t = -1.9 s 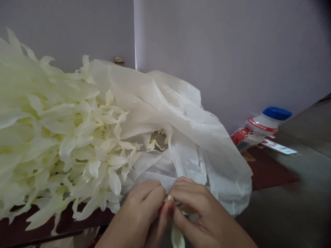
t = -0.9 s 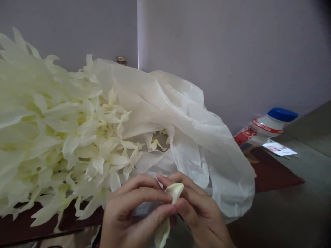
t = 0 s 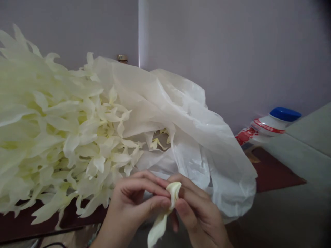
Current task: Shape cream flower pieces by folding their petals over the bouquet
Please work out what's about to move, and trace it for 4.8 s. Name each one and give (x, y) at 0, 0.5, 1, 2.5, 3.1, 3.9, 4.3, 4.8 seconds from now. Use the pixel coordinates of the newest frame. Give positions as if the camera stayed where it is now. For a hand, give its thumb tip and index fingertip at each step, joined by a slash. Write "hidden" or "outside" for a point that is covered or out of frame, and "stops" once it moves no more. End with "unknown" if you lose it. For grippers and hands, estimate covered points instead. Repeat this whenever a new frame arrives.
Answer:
cream three-petal flower piece: (171, 203) (170, 202) (171, 193) (177, 188) (176, 186) (173, 189) (172, 181) (169, 178)
left hand: (174, 200)/(171, 197) (169, 196)/(175, 200) (163, 191)/(170, 199) (178, 185)/(183, 190) (174, 184)/(178, 188) (181, 188)/(174, 188) (166, 180)/(173, 184) (165, 180)/(168, 187)
right hand: (175, 199)/(151, 207) (175, 203)/(151, 194) (177, 177)/(160, 175) (177, 188)/(171, 182) (176, 185)/(168, 184) (170, 187)/(165, 181) (170, 185)/(163, 184) (173, 177)/(167, 176)

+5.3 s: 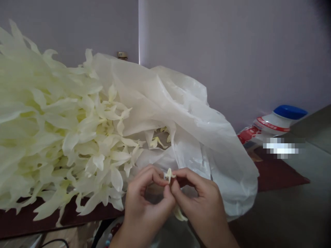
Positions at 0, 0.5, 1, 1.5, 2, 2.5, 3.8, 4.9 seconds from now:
cream three-petal flower piece: (170, 180) (171, 177) (179, 190) (176, 176) (178, 188) (178, 189) (178, 185) (175, 186)
left hand: (165, 182)/(163, 195) (168, 179)/(173, 186) (173, 192)/(172, 170) (172, 179)/(167, 162) (183, 186)/(181, 188) (182, 188)/(182, 190) (181, 181)/(182, 190) (182, 182)/(177, 187)
right hand: (173, 178)/(166, 179) (178, 173)/(173, 178) (177, 173)/(168, 175) (179, 187)/(181, 173) (181, 185)/(182, 172) (182, 189)/(177, 175) (178, 179)/(176, 187) (175, 181)/(173, 189)

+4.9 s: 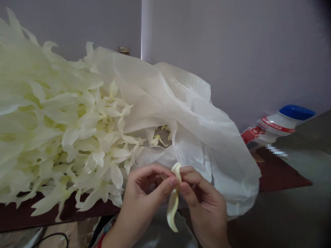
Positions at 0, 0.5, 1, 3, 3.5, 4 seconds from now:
cream three-petal flower piece: (176, 185) (174, 177) (171, 173) (181, 170) (185, 178) (180, 174)
left hand: (184, 181)/(179, 185) (169, 176)/(175, 185) (168, 172)/(171, 178) (156, 172)/(159, 165) (186, 176)/(191, 180) (174, 176)/(181, 183)
right hand: (176, 179)/(174, 188) (175, 178)/(172, 182) (177, 170)/(171, 175) (190, 158)/(188, 160) (190, 173)/(188, 170) (180, 175)/(175, 168)

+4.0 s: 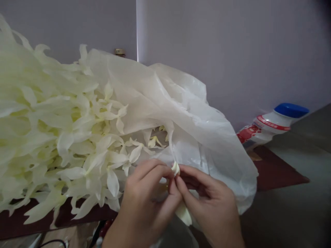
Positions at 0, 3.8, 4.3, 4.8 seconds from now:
cream three-petal flower piece: (176, 176) (177, 172) (178, 184) (180, 188)
right hand: (176, 177)/(171, 170) (180, 164)/(178, 158) (169, 188)/(161, 184) (173, 194)/(161, 188)

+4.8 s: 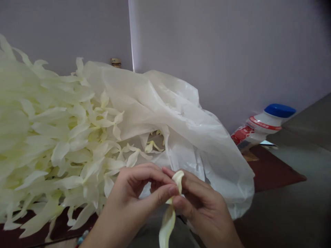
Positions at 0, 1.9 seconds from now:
cream three-petal flower piece: (174, 193) (175, 177)
left hand: (178, 185)/(182, 192) (154, 187)/(146, 148)
right hand: (167, 199)/(156, 193) (179, 161)/(172, 164)

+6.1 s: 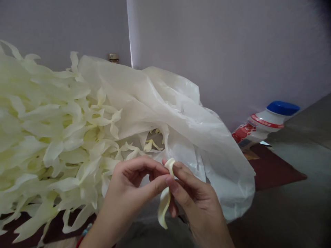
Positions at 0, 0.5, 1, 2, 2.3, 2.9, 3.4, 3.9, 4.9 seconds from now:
left hand: (175, 178)/(173, 178) (169, 173)/(171, 180) (168, 179)/(174, 189) (162, 183)/(168, 182) (159, 174)/(171, 175) (170, 180)/(174, 183) (168, 183)/(170, 184) (167, 179)/(169, 185) (166, 187)/(171, 191)
right hand: (165, 178)/(158, 171) (167, 174)/(158, 168) (177, 169)/(164, 169) (179, 168)/(167, 173) (170, 180)/(172, 162) (172, 179)/(166, 184) (168, 177)/(165, 184) (168, 177)/(163, 185) (176, 164)/(168, 168)

